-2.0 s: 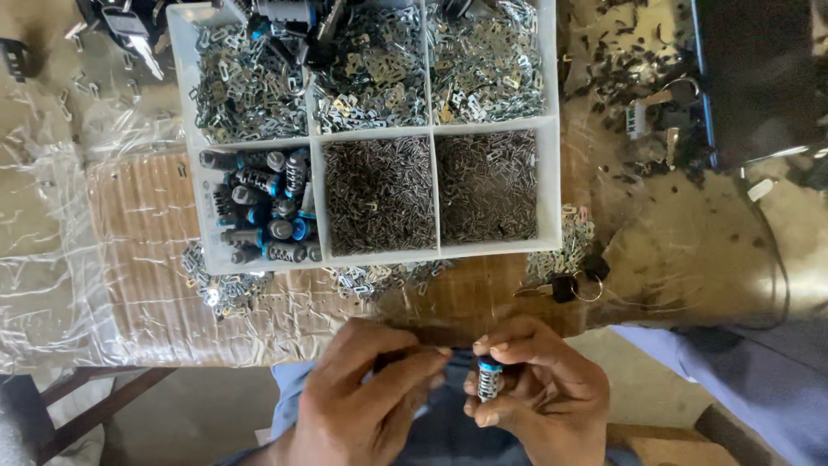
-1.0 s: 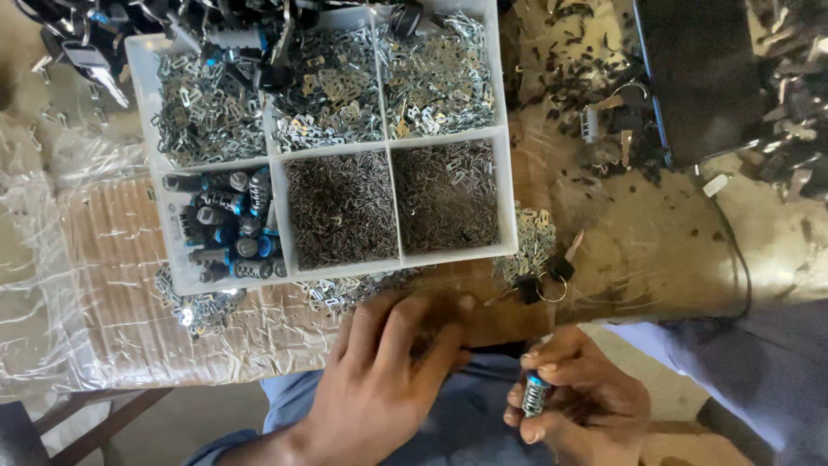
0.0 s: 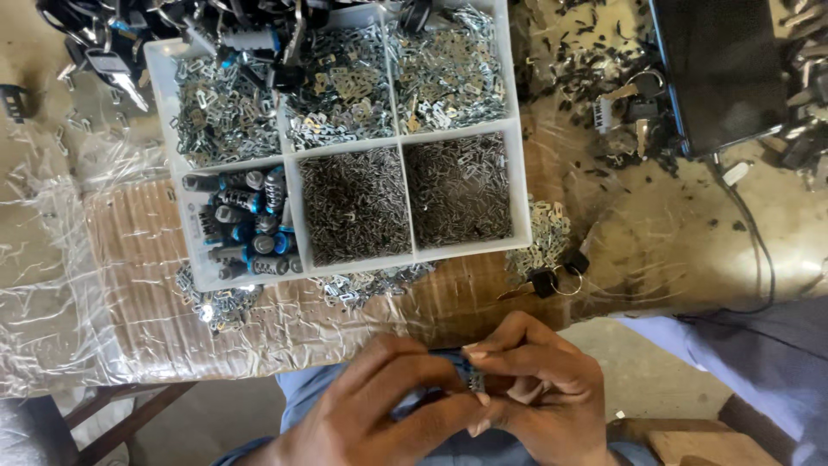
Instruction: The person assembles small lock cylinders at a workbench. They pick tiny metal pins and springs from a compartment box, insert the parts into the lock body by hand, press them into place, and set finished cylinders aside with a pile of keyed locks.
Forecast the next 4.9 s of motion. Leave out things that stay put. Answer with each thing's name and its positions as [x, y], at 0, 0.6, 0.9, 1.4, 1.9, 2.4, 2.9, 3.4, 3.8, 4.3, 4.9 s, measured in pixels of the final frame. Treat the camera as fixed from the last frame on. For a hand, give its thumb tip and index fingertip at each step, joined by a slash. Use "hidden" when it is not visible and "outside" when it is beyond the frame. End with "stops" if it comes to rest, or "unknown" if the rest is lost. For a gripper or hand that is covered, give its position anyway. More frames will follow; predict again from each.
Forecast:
grey lock cylinder with blue cap: [476, 381] [577, 385] [649, 301] [416, 363] [443, 393] hidden hidden hidden hidden hidden hidden
pair of black-headed keys on a ring: [559, 273] [559, 273] [555, 292] [272, 408] [394, 405] hidden hidden hidden hidden hidden hidden
grey lock cylinder with blue cap: hidden hidden hidden hidden hidden [300, 226] [428, 177] [420, 175] [422, 177] [420, 198] [412, 204]
left hand: [462, 423]/[465, 402] [539, 410]/[539, 353] [516, 333]/[507, 314] [313, 369]/[286, 360] [430, 394]/[417, 386] [279, 235]/[271, 224] [366, 222]/[356, 214] [362, 210]/[355, 186] [384, 215]/[376, 197] [375, 219]/[367, 197] [373, 232]/[372, 215]
right hand: [475, 407]/[476, 362] [593, 414]/[583, 384] [646, 310]/[623, 300] [438, 376]/[435, 350] [447, 397]/[447, 333] [354, 224]/[334, 165] [442, 163]/[430, 140] [422, 211]/[421, 145] [429, 206]/[431, 149] [431, 215]/[431, 180] [420, 224]/[422, 188]

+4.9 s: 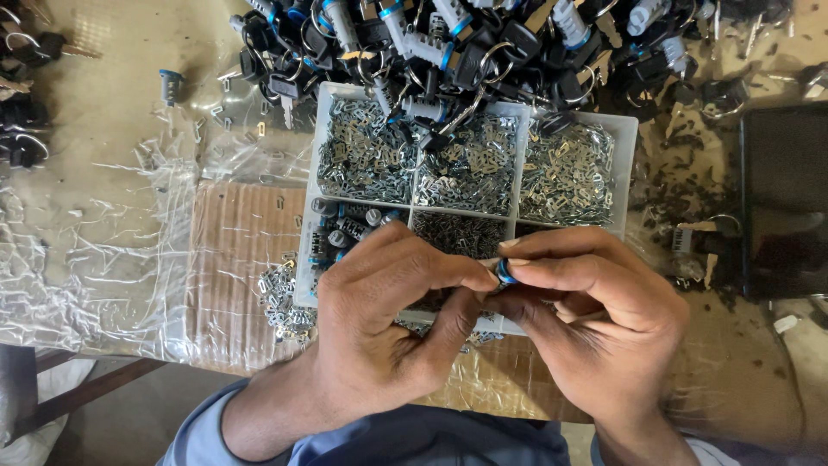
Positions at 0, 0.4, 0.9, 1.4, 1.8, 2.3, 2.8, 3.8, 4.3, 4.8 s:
grey lock cylinder with blue cap: [502, 273] [489, 268] [514, 256] [506, 268] [510, 262] [501, 277] [527, 249] [518, 256] [515, 263] [524, 254]
left hand: [467, 291]/[480, 280] [474, 284]/[473, 267] [479, 279]/[479, 262] [482, 286]/[477, 268] [468, 272]/[469, 251] [479, 291]/[467, 274] [483, 274]/[463, 264] [471, 263]/[471, 248] [471, 278]/[479, 260] [470, 266]/[462, 249]
right hand: [501, 291]/[519, 263] [500, 279]/[507, 266] [512, 274]/[530, 236] [511, 285]/[526, 254] [511, 281]/[531, 244] [502, 292]/[517, 266] [514, 272]/[537, 224] [514, 280]/[541, 240] [515, 279]/[537, 243] [515, 273]/[539, 233]

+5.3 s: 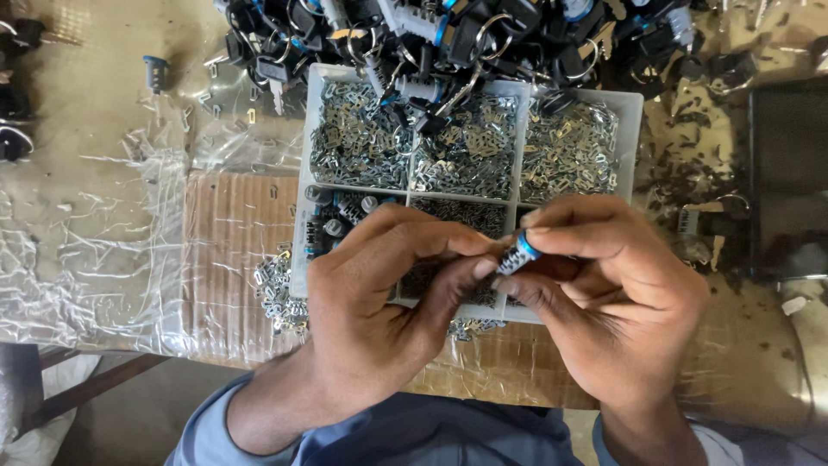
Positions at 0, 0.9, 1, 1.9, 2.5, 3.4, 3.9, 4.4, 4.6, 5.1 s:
grey lock cylinder with blue cap: [517, 254] [519, 228] [599, 383] [540, 435] [690, 369] [466, 443] [453, 440] [478, 425] [484, 432] [466, 453]
left hand: [480, 265]/[472, 244] [463, 249]/[468, 229] [464, 290]/[473, 273] outside [569, 391]/[599, 367] [353, 381]/[355, 362] [371, 377]/[336, 320] [432, 436]/[429, 428] [465, 431]/[467, 427] [459, 460]/[451, 448]
right hand: [520, 266]/[541, 232] [509, 271]/[543, 193] [580, 406]/[612, 365] [524, 465]/[553, 440] [665, 399]/[723, 380] [457, 465]/[472, 415] outside/[451, 427] [474, 453]/[487, 403] [481, 458]/[493, 410] outside/[477, 441]

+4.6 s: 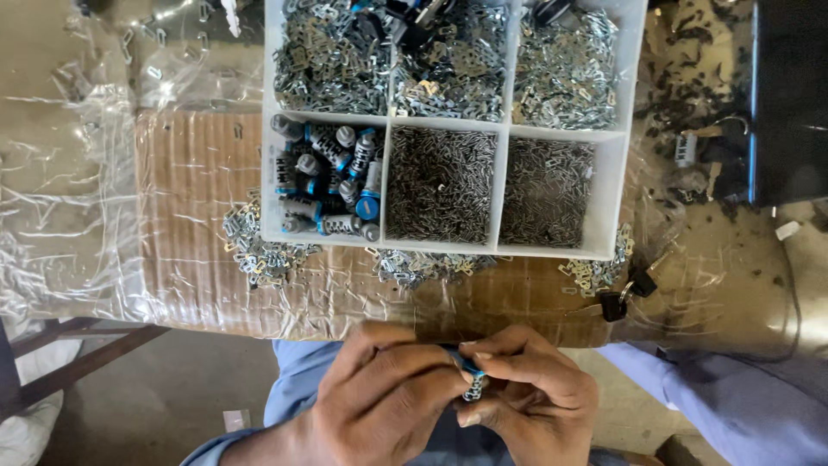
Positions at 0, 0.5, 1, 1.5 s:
grey lock cylinder with blue cap: [475, 382] [457, 403] [482, 398] [501, 400]
left hand: [456, 379]/[459, 375] [452, 409]/[442, 397] [450, 381]/[441, 337] [442, 356]/[443, 320]
right hand: [472, 407]/[484, 359] [452, 429]/[469, 391] [469, 416]/[495, 377] [481, 417]/[515, 379]

